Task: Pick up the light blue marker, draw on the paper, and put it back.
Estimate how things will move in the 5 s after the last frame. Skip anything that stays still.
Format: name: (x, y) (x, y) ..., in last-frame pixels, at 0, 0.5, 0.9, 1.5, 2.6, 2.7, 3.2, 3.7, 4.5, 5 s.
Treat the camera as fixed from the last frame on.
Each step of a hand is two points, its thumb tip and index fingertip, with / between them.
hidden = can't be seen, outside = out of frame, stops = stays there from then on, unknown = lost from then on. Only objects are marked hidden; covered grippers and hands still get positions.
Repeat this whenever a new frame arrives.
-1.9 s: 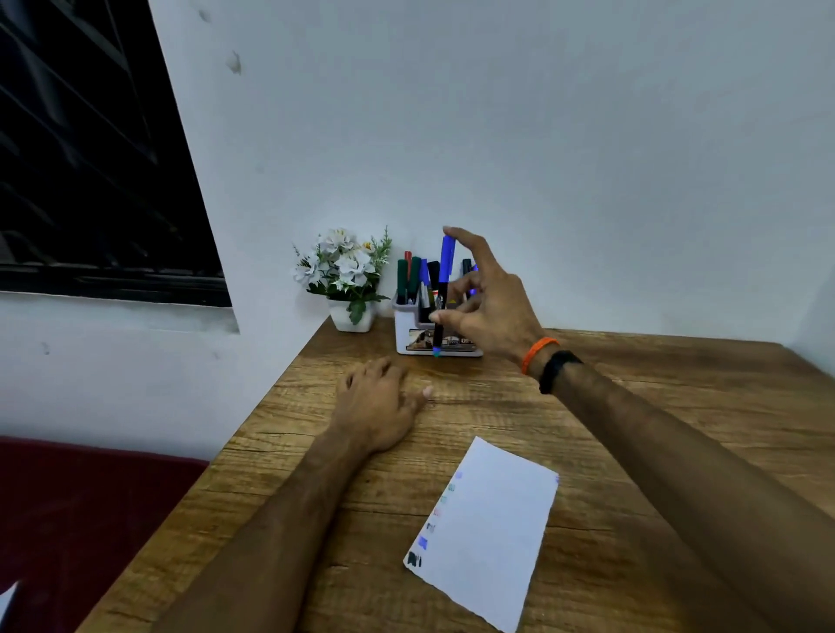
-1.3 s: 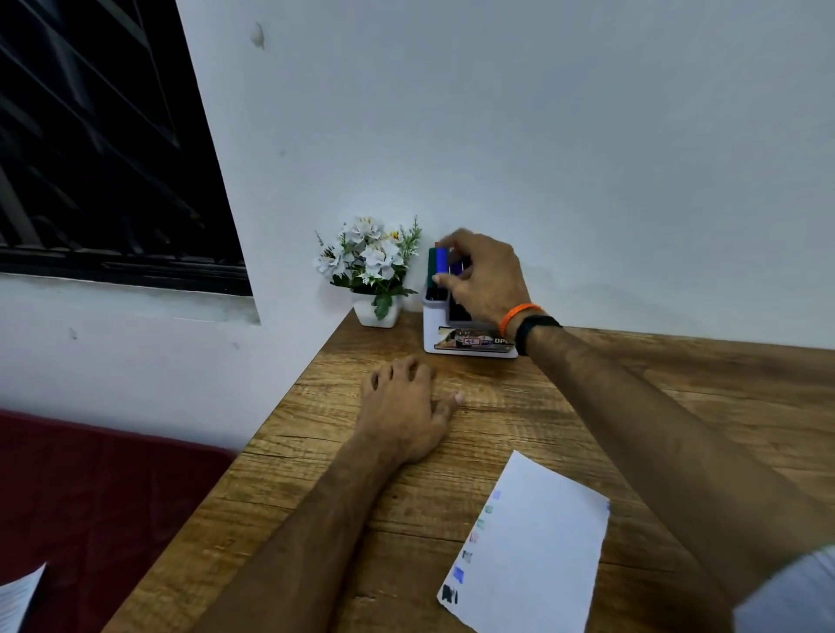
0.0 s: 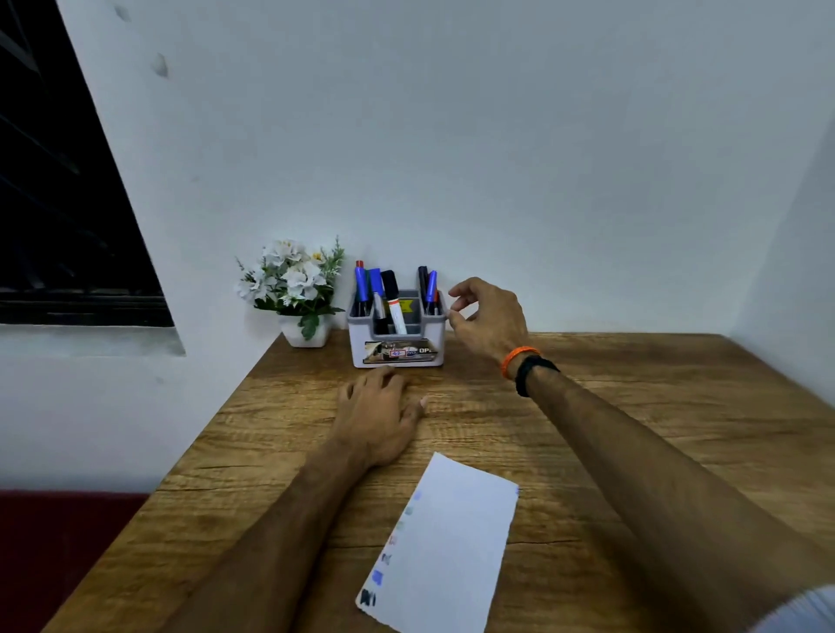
black pen with blue cap and teal end: (432, 292) (432, 292) (430, 290) (433, 331) (454, 388) (454, 391) (461, 396) (500, 399) (495, 436) (495, 441)
blue pen cap: (432, 285) (432, 285) (432, 282) (420, 284) (403, 398) (403, 401) (406, 404) (392, 417) (401, 427) (387, 434)
left hand: (425, 394)/(409, 374) (422, 393)/(407, 371) (423, 394)/(407, 374) (400, 332)/(397, 320) (423, 395)/(425, 409) (431, 398)/(428, 418) (445, 400)/(449, 417) (441, 435)/(428, 416) (437, 455)/(434, 434) (408, 499)/(428, 448)
right hand: (451, 310)/(452, 292) (427, 289)/(437, 262) (415, 302)/(436, 286) (415, 309)/(420, 284) (436, 376)/(439, 390) (432, 379)/(438, 396) (433, 380)/(446, 404) (461, 386)/(464, 390) (443, 456)/(433, 459) (442, 459)/(438, 463)

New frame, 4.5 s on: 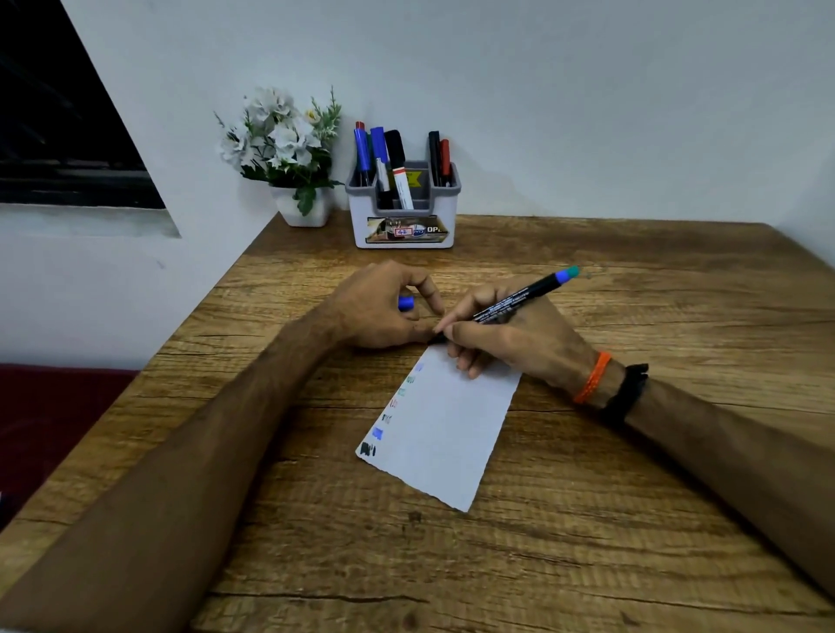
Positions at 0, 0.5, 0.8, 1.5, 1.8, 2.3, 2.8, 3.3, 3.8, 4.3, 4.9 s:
blue pen cap: (406, 303) (391, 306) (396, 309) (395, 306) (396, 306) (397, 306) (397, 307) (397, 306) (394, 313) stops
left hand: (442, 331)/(440, 311) (410, 368)/(433, 323) (419, 389)/(442, 320) (421, 380)/(443, 316) (427, 375)/(443, 314) (427, 377)/(443, 316) (426, 379)/(450, 315) (428, 377)/(448, 318) (429, 375)/(466, 318) stops

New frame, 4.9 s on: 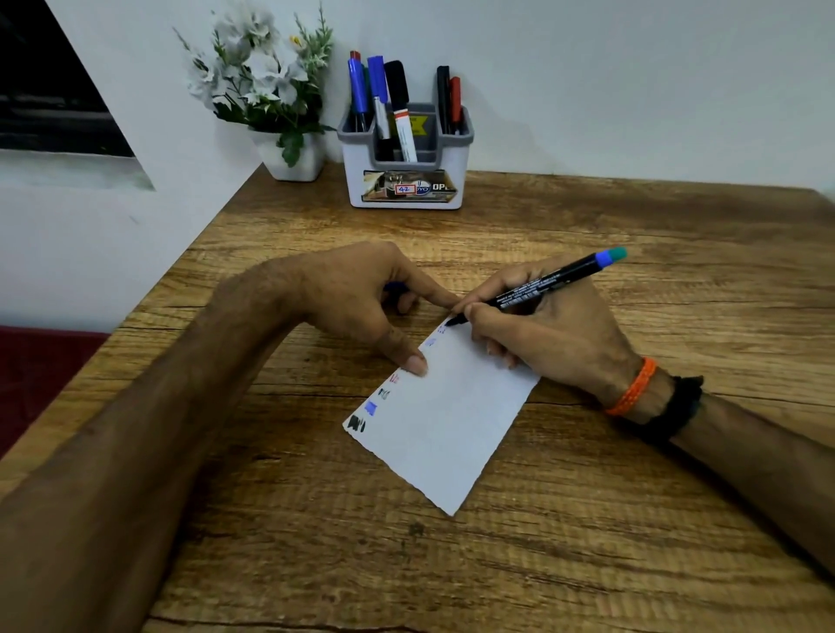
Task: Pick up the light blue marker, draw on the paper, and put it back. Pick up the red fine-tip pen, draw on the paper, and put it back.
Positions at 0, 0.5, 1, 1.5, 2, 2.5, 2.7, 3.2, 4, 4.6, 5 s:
black pen with blue cap and teal end: (535, 288) (548, 274) (545, 260) (507, 253) (484, 252) (479, 242) (468, 244) (470, 231) (368, 31) (363, 91) (350, 95)
blue pen cap: (394, 288) (392, 284) (405, 250) (418, 252) (421, 240) (417, 228) (420, 205) (468, 168) outside (362, 82) (348, 85)
left hand: (433, 359)/(474, 294) (426, 360)/(476, 287) (416, 263)/(430, 257) (442, 265)/(447, 252) (441, 225)/(441, 254) (438, 222)/(438, 231) (443, 219)/(414, 178) (465, 187)/(422, 158) (399, 241)/(368, 219) (399, 241)/(369, 219) (431, 237)/(410, 208)
right hand: (467, 304)/(462, 312) (479, 287)/(467, 293) (476, 266)/(487, 270) (530, 237)/(481, 240) (499, 251)/(489, 247) (491, 246)/(491, 238) (478, 267)/(487, 242) (447, 252)/(467, 90) (345, 47)/outside (370, 103)/(365, 20) (470, 115)/(479, 90)

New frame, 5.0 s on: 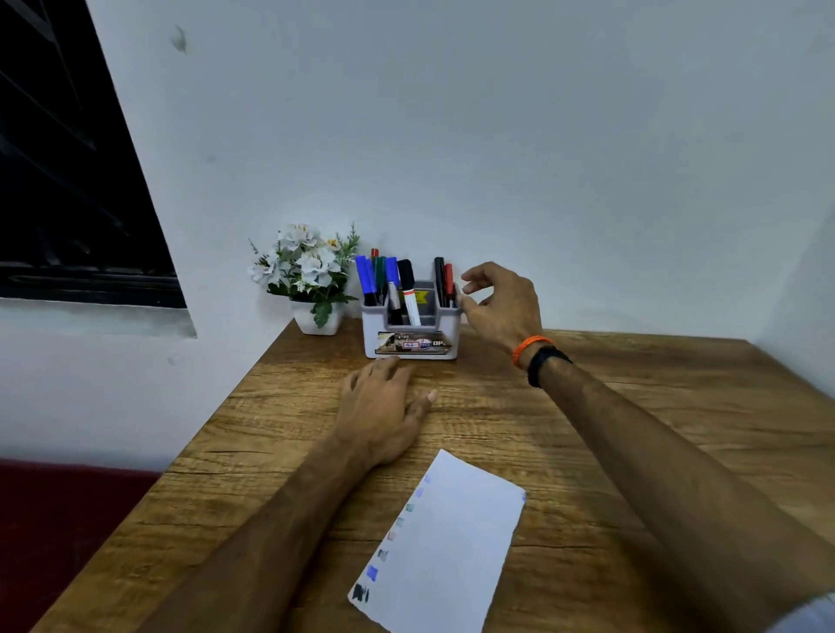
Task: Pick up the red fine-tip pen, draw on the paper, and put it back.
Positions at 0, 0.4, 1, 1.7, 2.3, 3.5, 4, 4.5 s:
black pen with red cap: (449, 285) (449, 285) (454, 282) (455, 383) (462, 369) (522, 425) (495, 435) (496, 433)
red pen cap: (449, 278) (449, 278) (454, 274) (417, 348) (417, 381) (377, 456) (363, 474) (364, 474)
left hand: (433, 388)/(415, 361) (434, 391)/(418, 366) (435, 391)/(419, 366) (426, 354)/(415, 325) (431, 390)/(434, 394) (438, 520)/(407, 452) (430, 536)/(403, 448) (426, 529)/(402, 434)
right hand: (460, 295)/(466, 277) (449, 282)/(453, 256) (440, 294)/(457, 274) (421, 372)/(431, 320) (463, 368)/(459, 365) (486, 419)/(465, 438) (450, 452)/(440, 456) (449, 449)/(443, 457)

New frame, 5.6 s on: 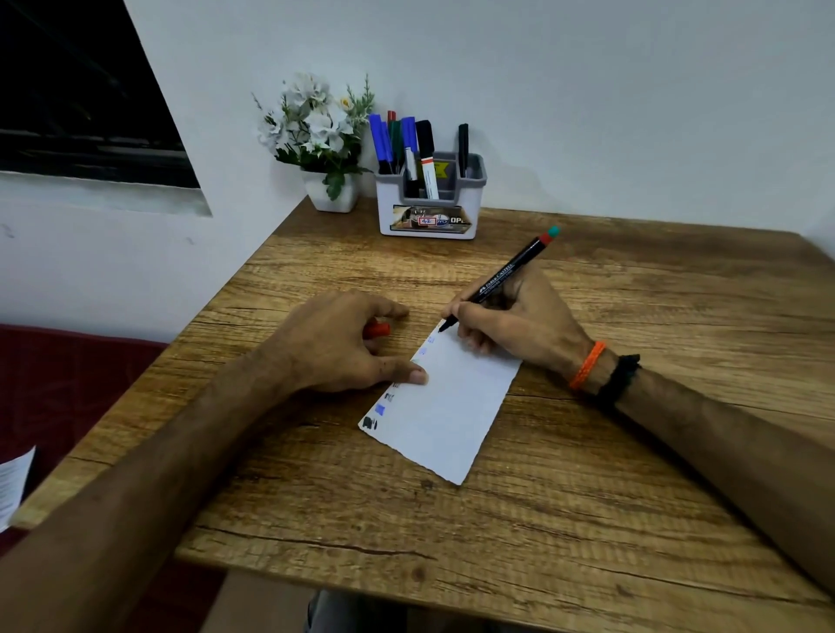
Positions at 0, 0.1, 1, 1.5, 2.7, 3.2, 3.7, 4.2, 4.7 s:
black pen with red cap: (498, 279) (497, 279) (500, 281) (502, 283) (500, 284) (500, 281) (520, 270) (508, 283) (466, 294)
red pen cap: (377, 330) (376, 330) (378, 328) (377, 330) (377, 328) (378, 329) (369, 321) (378, 298) (388, 306)
left hand: (437, 375)/(414, 302) (436, 375)/(415, 302) (437, 375)/(415, 303) (437, 376)/(416, 303) (435, 376)/(416, 303) (438, 375)/(416, 301) (422, 336)/(407, 305) (398, 296)/(407, 288) (413, 304)/(416, 297)
right hand: (454, 304)/(451, 314) (455, 304)/(451, 317) (453, 303)/(452, 314) (455, 303)/(453, 312) (453, 304)/(452, 312) (454, 299)/(452, 309) (473, 282)/(457, 293) (476, 278)/(462, 281) (450, 293)/(453, 292)

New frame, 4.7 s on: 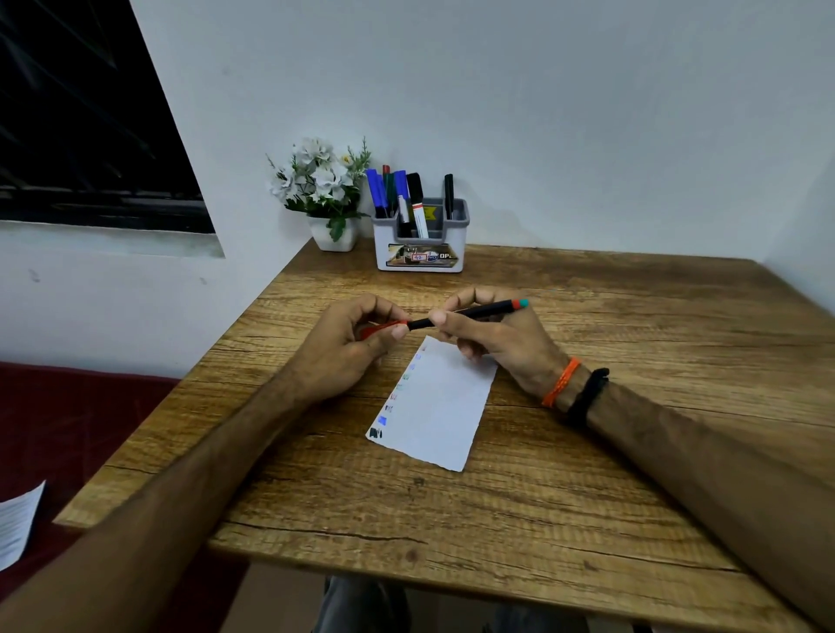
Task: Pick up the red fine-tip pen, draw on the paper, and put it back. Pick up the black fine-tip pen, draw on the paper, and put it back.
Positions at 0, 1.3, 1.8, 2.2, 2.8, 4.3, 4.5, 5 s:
black pen with red cap: (450, 317) (412, 291) (439, 266) (467, 202) (402, 158) (387, 193) stops
red pen cap: (384, 329) (388, 251) (431, 220) (473, 161) (407, 125) (387, 187) stops
left hand: (404, 327)/(408, 321) (408, 266)/(359, 231) (442, 233)/(396, 203) (435, 281)/(418, 274) (427, 281)/(414, 276) stops
right hand: (436, 316)/(439, 315) (413, 311)/(411, 211) (433, 281)/(432, 180) (456, 216)/(480, 123) (391, 176)/(406, 87) (435, 190)/(452, 198) (437, 189)/(452, 195) (447, 134)/(463, 142)

